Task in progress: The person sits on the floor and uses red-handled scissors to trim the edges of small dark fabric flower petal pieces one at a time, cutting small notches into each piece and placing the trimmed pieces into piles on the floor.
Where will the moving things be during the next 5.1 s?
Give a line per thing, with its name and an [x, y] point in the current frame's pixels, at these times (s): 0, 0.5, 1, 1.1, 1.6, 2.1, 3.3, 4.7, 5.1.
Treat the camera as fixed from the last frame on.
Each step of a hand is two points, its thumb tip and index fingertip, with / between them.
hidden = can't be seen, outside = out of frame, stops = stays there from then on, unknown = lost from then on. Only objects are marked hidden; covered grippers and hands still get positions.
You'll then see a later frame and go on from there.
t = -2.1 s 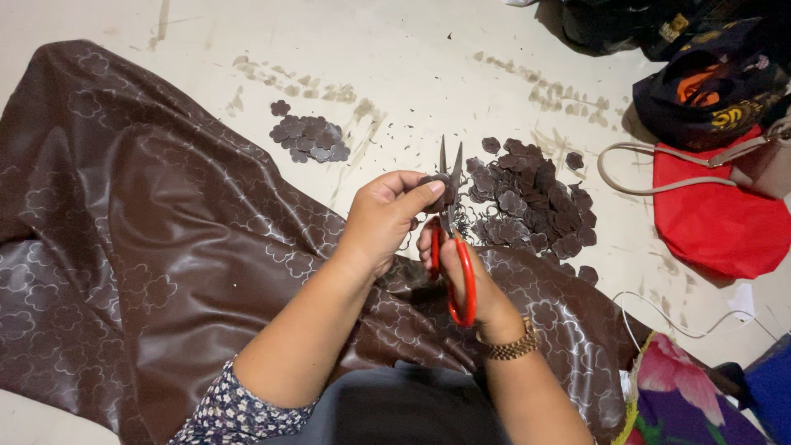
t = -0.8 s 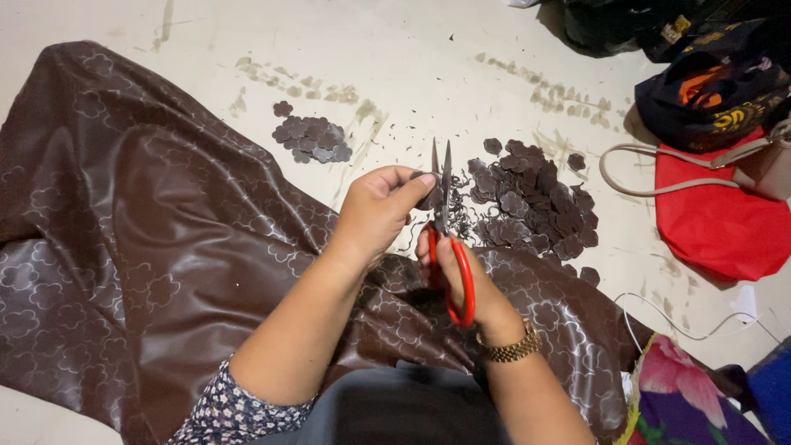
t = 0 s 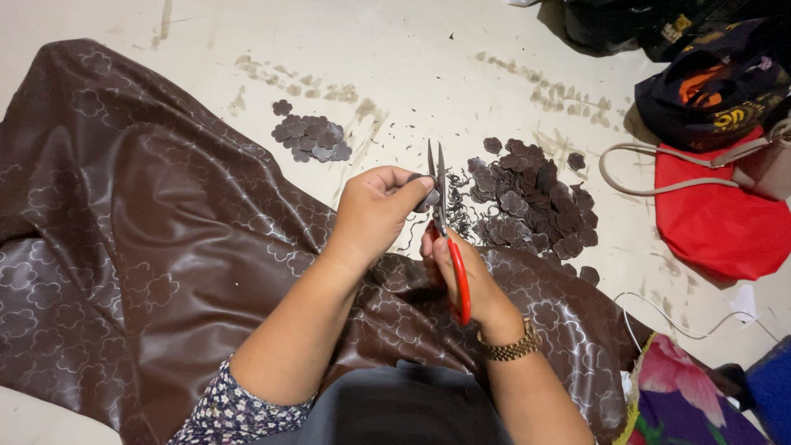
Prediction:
small dark fabric flower piece: [423, 192] [415, 189] [408, 178] [408, 177] [407, 176] [404, 173] [408, 184] [417, 178] [415, 179]
left hand: [427, 183]/[428, 188] [420, 183]/[420, 188] [417, 182]/[412, 170] [419, 181]/[412, 170] [417, 179]/[409, 164] [412, 179]/[412, 169] [408, 194]/[404, 160] [419, 187]/[406, 156] [417, 187]/[404, 158]

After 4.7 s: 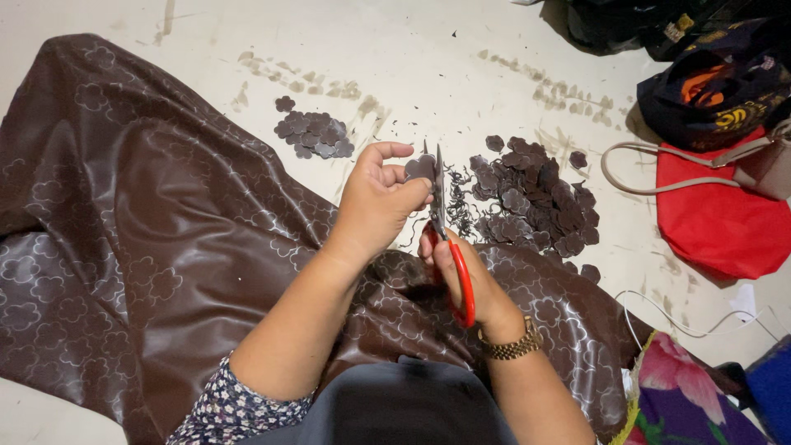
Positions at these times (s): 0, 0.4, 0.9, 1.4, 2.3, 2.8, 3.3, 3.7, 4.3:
red-handled scissors: [441, 230] [441, 232] [438, 233] [440, 233] [438, 212] [434, 229] [440, 242] [442, 240] [449, 238]
small dark fabric flower piece: [421, 173] [420, 174] [418, 178] [419, 177] [398, 165] [407, 167] [420, 189] [426, 189] [436, 195]
left hand: [424, 183]/[410, 151] [422, 182]/[408, 153] [420, 190]/[409, 158] [421, 186]/[407, 158] [398, 174]/[391, 158] [400, 176]/[397, 157] [420, 199]/[415, 176] [426, 199]/[418, 177] [435, 199]/[429, 194]
right hand: [440, 244]/[427, 260] [440, 243]/[428, 262] [433, 249]/[423, 260] [439, 244]/[427, 260] [416, 240]/[465, 209] [418, 246]/[423, 245] [437, 263]/[416, 268] [436, 260]/[424, 263] [450, 256]/[426, 263]

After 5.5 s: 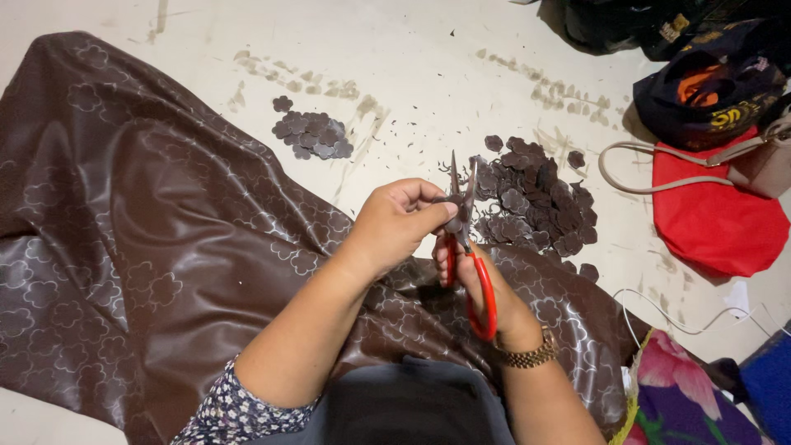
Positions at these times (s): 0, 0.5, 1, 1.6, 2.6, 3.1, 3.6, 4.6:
red-handled scissors: [465, 240] [463, 237] [462, 239] [460, 236] [451, 240] stops
small dark fabric flower piece: [452, 211] [455, 208] [452, 209] [449, 204] [426, 194] stops
left hand: [452, 208]/[452, 208] [454, 203]/[455, 203] [450, 204]/[453, 206] [444, 201]/[447, 198] [433, 196]/[434, 189] stops
right hand: [464, 257]/[436, 250] [460, 250]/[433, 244] [467, 255]/[433, 259] [459, 248]/[441, 263] [450, 254]/[432, 267] stops

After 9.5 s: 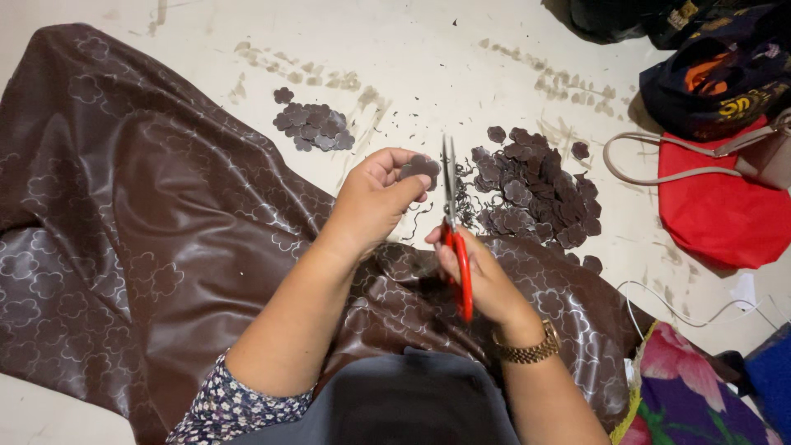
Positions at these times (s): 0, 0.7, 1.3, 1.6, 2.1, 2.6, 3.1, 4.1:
small dark fabric flower piece: [420, 171] [421, 183] [422, 183] [422, 184] [426, 185] [439, 188] [438, 189] [445, 200]
left hand: [425, 181]/[427, 162] [426, 191]/[413, 160] [426, 190]/[411, 162] [427, 192]/[413, 162] [432, 193]/[421, 168] [441, 189]/[436, 185] [443, 192]/[441, 186] [446, 197]/[447, 206]
right hand: [439, 250]/[429, 243] [453, 261]/[426, 259] [455, 255]/[435, 266] [451, 253]/[434, 267] [452, 257]/[430, 258] [460, 260]/[428, 249] [459, 261]/[431, 252] [472, 262]/[426, 255]

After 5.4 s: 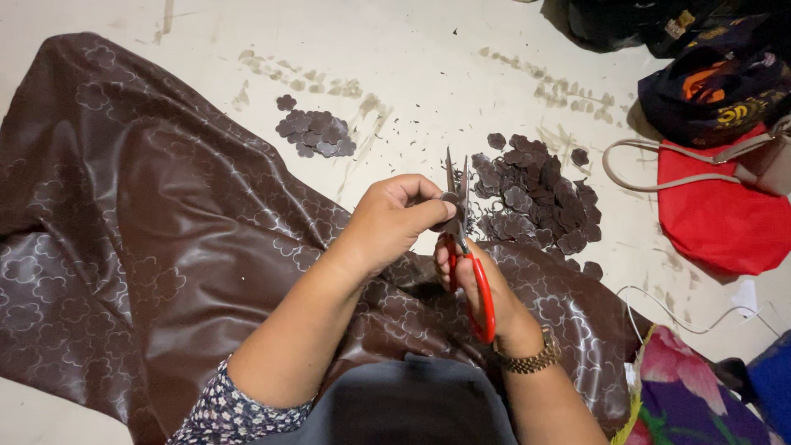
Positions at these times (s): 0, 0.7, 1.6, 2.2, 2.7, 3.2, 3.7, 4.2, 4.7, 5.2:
red-handled scissors: [461, 241] [462, 241] [462, 239] [453, 243] [452, 242] [452, 244] [458, 233] [462, 226] [469, 225] [510, 196]
small dark fabric flower piece: [449, 211] [447, 214] [448, 201] [432, 214] [432, 212] [426, 211] [419, 197] [407, 193] [314, 125] [320, 129]
left hand: [448, 207]/[446, 210] [447, 205]/[450, 211] [443, 196]/[447, 194] [435, 200]/[436, 204] [435, 197]/[436, 201] [430, 197]/[432, 203] [426, 207]/[435, 186] [410, 193]/[412, 196] [325, 115]/[301, 120] [307, 164]/[267, 167]
right hand: [464, 262]/[439, 262] [480, 272]/[430, 250] [469, 257]/[428, 264] [461, 266]/[430, 269] [459, 263]/[433, 273] [453, 260]/[442, 278] [439, 250]/[441, 259] [443, 241]/[445, 252] [446, 237]/[453, 253] [487, 211]/[495, 218]

